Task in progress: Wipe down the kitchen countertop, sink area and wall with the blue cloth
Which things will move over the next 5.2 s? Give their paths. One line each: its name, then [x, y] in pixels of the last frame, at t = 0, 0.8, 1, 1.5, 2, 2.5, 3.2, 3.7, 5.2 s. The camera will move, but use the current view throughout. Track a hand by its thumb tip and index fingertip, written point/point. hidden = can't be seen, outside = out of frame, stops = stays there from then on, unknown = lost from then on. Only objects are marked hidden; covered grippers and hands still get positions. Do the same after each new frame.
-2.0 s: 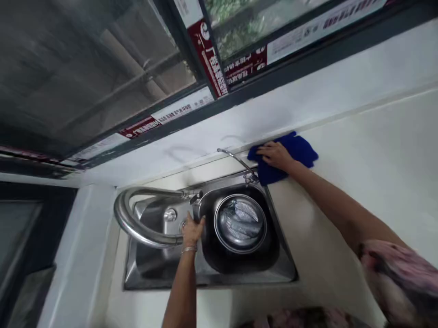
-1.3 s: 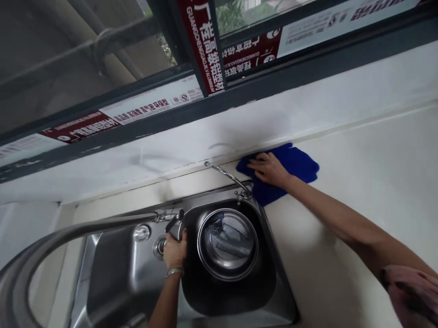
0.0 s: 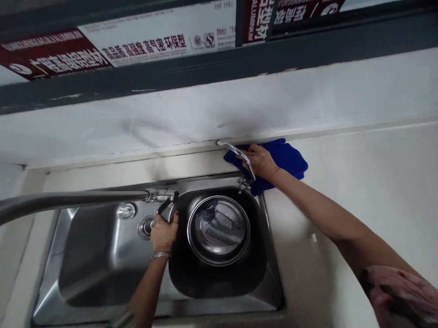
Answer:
blue cloth: [271, 163] [280, 165] [281, 165] [301, 168] [278, 168] [304, 170] [264, 167] [281, 167] [298, 168]

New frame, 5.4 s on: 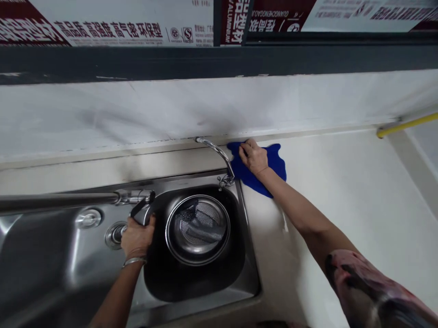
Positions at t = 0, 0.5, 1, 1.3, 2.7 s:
blue cloth: [257, 167] [237, 165] [293, 178] [294, 200] [290, 171]
right hand: [239, 147]/[238, 147] [214, 150]/[216, 153] [283, 157]/[282, 150] [280, 191]/[279, 175] [280, 160]/[273, 149]

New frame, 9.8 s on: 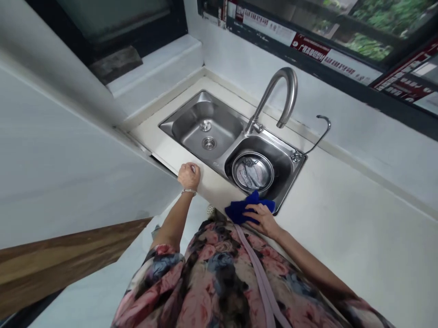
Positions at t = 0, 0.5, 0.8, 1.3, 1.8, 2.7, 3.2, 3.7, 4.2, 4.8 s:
blue cloth: [248, 209] [212, 179] [217, 191] [319, 251] [295, 217] [299, 213] [304, 217] [331, 168] [326, 161] [316, 170]
left hand: [194, 166]/[194, 168] [194, 167]/[195, 168] [194, 168]/[195, 168] [194, 167]/[195, 166] [195, 166]/[193, 166] [215, 160]/[211, 153] [232, 154]/[224, 146] stops
right hand: [245, 221]/[241, 215] [207, 187]/[205, 182] [213, 204]/[211, 197] [307, 259]/[305, 251] [272, 219]/[272, 213] [276, 213]/[279, 205] [281, 215]/[282, 207] [313, 162]/[318, 161] [310, 160]/[310, 152] [297, 170]/[299, 165]

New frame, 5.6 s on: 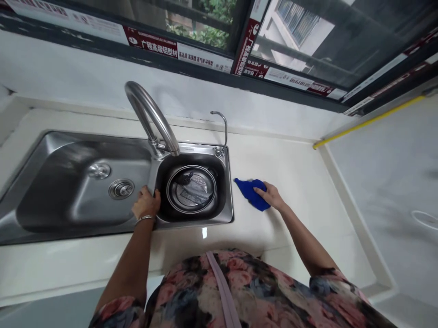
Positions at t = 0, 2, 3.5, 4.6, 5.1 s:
blue cloth: [253, 192] [277, 169] [255, 145] [230, 142] [238, 146]
left hand: [157, 190]/[146, 187] [159, 189]/[143, 190] [153, 187]/[136, 194] [151, 188]/[137, 194] [152, 189]/[139, 192]
right hand: [253, 187]/[256, 187] [250, 190]/[243, 172] [252, 140]/[264, 137] [233, 141]/[228, 137] [236, 141]/[235, 138]

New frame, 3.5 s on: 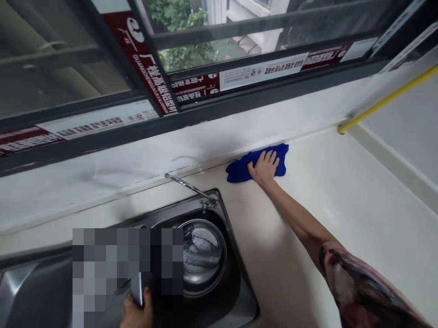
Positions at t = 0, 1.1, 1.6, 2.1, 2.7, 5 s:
blue cloth: [257, 164] [222, 179] [235, 177] [197, 189] [244, 228] [136, 212]
left hand: [145, 286]/[132, 295] [142, 291]/[132, 297] [144, 290]/[134, 293] [145, 297]/[133, 298] [146, 294]/[139, 290] [161, 276]/[157, 263]
right hand: [251, 162]/[264, 151] [224, 178]/[217, 173] [229, 175]/[227, 168] [195, 187]/[191, 182] [245, 235]/[245, 221] [131, 213]/[127, 205]

